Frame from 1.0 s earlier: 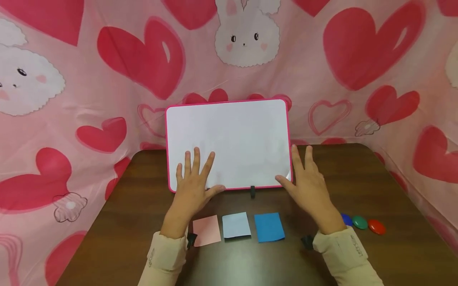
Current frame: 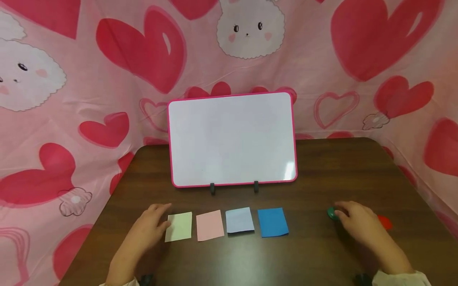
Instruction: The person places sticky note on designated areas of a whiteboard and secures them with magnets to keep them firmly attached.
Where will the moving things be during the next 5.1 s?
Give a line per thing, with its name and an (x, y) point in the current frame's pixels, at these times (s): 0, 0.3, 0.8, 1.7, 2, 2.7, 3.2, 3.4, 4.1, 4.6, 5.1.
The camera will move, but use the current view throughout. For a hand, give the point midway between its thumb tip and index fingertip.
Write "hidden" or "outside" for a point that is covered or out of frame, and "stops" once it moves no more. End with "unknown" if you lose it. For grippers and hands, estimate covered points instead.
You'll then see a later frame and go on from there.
light green sticky note: (179, 226) (179, 226) (179, 226) (183, 221) (183, 219) (183, 213) (184, 202) (185, 193) (195, 173) (197, 156) (193, 142)
round green magnet: (333, 213) (331, 212) (325, 213) (325, 214) (323, 212) stops
left hand: (169, 216) (171, 224) (172, 226) (168, 220) (167, 219) (166, 210) (164, 198) (165, 189) (176, 167) (177, 151) (175, 137)
right hand: (337, 210) (331, 216) (329, 215) (326, 218) (325, 216) (323, 216) stops

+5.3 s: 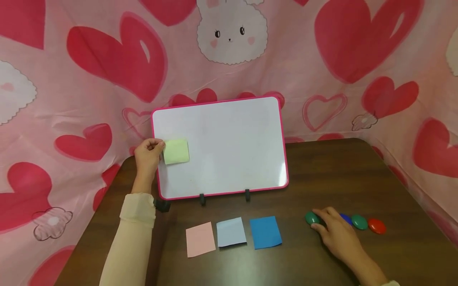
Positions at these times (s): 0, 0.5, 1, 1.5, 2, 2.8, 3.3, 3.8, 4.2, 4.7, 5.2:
round green magnet: (313, 218) (313, 219) (312, 219) (312, 219) (313, 219) (312, 219) (312, 220) (294, 208) (273, 198) (257, 185) (235, 171)
left hand: (161, 142) (158, 136) stops
right hand: (314, 221) (314, 222) (313, 223) (313, 223) (313, 222) (313, 223) (312, 221) (294, 211) (274, 201) (257, 189) (234, 175)

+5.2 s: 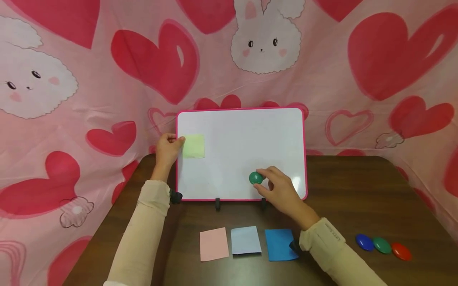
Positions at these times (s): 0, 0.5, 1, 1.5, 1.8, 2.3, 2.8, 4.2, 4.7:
round green magnet: (256, 178) (231, 166) (215, 152) (206, 144) (202, 142) stops
left hand: (178, 137) (178, 137) (177, 137) (177, 137) (177, 137) (177, 137) (177, 137) (179, 169) (201, 234)
right hand: (255, 181) (230, 168) (213, 154) (205, 147) (201, 143) (197, 142) (197, 142) (339, 199) (371, 229)

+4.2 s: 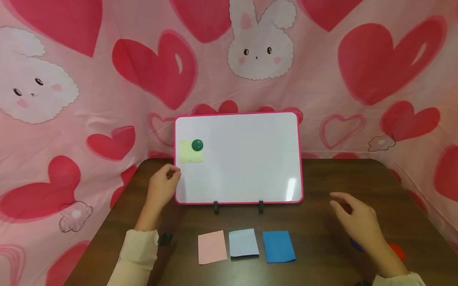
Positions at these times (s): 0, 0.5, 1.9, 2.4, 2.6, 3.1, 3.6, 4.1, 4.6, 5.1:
pink sticky note: (213, 247) (213, 247) (210, 245) (209, 239) (210, 236) (213, 226) (219, 212) (224, 189) (222, 168) (221, 154)
left hand: (177, 172) (199, 236) (206, 240) (205, 236) (207, 236) (207, 220) (212, 203) (218, 180) (215, 162) (214, 152)
right hand: (333, 200) (365, 229) (360, 243) stops

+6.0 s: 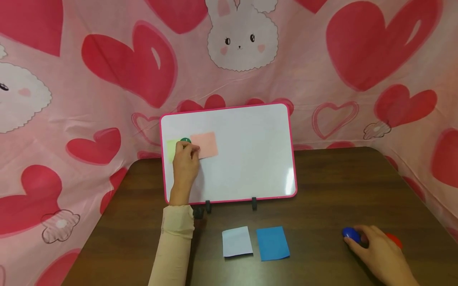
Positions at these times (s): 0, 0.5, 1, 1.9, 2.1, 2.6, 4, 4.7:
round blue magnet: (351, 235) (351, 235) (352, 235) (351, 235) (349, 233) (333, 218) (256, 163) (229, 151)
right hand: (351, 236) (351, 235) (351, 235) (351, 235) (349, 233) (334, 221) (255, 167) (227, 154)

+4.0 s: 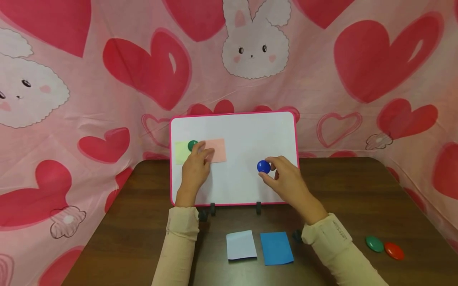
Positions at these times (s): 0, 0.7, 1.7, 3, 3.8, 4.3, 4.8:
round blue magnet: (264, 167) (237, 154) (220, 147) stops
right hand: (263, 170) (236, 157) (219, 148) (216, 146) (263, 153) (323, 177) (364, 218)

